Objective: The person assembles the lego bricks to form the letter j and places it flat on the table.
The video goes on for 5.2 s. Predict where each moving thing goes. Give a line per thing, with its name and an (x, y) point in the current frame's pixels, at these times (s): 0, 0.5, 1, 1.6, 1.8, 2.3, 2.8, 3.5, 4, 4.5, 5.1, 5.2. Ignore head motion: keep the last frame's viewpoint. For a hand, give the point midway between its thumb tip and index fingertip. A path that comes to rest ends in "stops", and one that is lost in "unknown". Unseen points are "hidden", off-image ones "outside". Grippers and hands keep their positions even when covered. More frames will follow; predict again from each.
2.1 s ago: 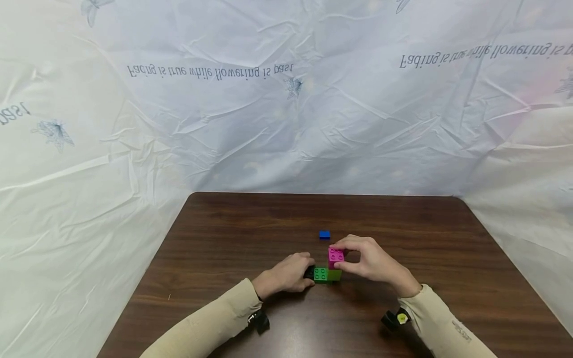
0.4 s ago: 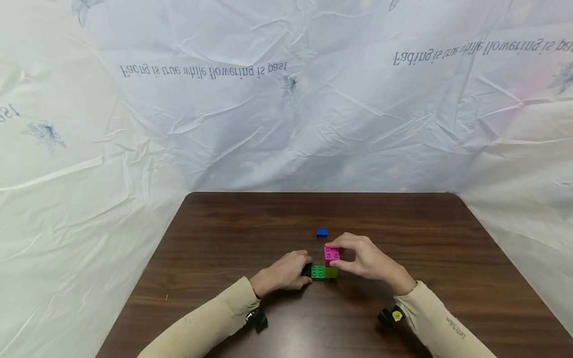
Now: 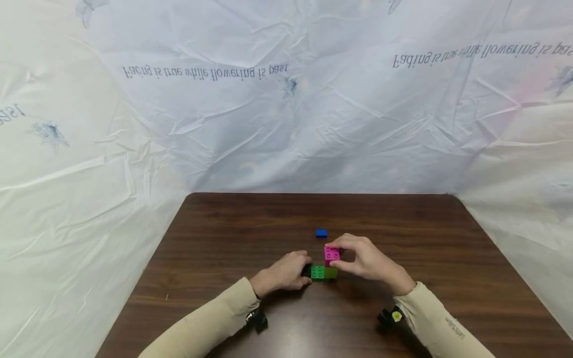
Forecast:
pink lego brick: (332, 255) (332, 254) (332, 249) (331, 243) (331, 242) (330, 237) (328, 236) (326, 237) (325, 238) stops
right hand: (330, 259) (331, 259) (330, 252) (330, 247) (330, 246) (329, 241) (327, 240) (326, 243) (326, 246) stops

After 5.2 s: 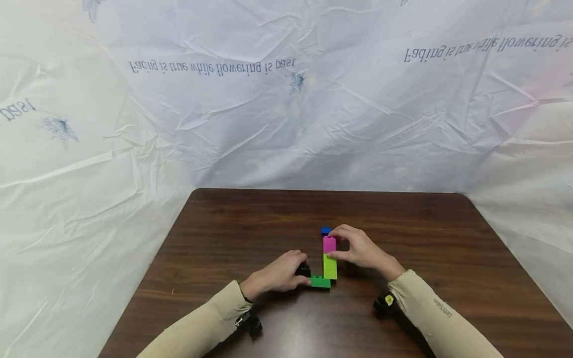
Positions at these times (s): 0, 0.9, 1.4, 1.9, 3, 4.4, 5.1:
right hand: (330, 248) (328, 250) (328, 252) (327, 254) (326, 255) (320, 229) (318, 226)

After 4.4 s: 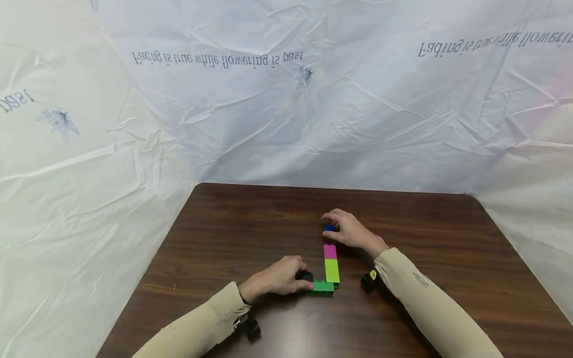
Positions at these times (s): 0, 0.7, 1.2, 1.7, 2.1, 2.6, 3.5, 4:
right hand: (325, 228) (323, 225) (322, 226) (325, 229) (329, 231) (329, 235) (326, 240) (326, 242)

